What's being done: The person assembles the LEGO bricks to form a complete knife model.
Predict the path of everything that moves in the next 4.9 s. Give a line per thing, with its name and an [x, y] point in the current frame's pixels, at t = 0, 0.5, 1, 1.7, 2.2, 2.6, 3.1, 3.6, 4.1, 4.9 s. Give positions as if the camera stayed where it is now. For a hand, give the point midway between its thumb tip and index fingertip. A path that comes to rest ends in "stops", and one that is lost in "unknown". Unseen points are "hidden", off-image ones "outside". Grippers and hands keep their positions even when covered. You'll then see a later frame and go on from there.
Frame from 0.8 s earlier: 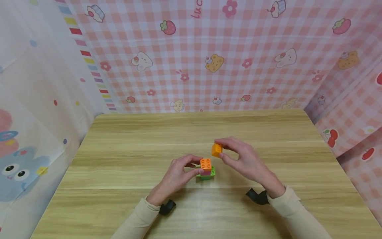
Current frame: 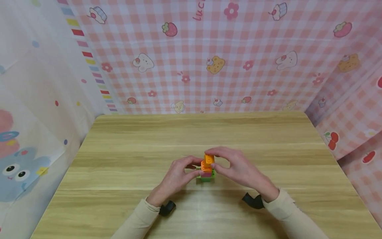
orange curved LEGO tip brick: [209, 159] [207, 163] [207, 164] [206, 164] [207, 164] [206, 165] [206, 162] [206, 162] [206, 159] [206, 148]
left hand: [203, 165] [203, 165] [203, 165] [202, 165] [203, 166] [203, 166] [203, 165] [204, 165] [201, 162] [190, 158]
right hand: [207, 158] [204, 161] [204, 162] [203, 163] [204, 163] [204, 163] [205, 162] [208, 164] [208, 162] [208, 150]

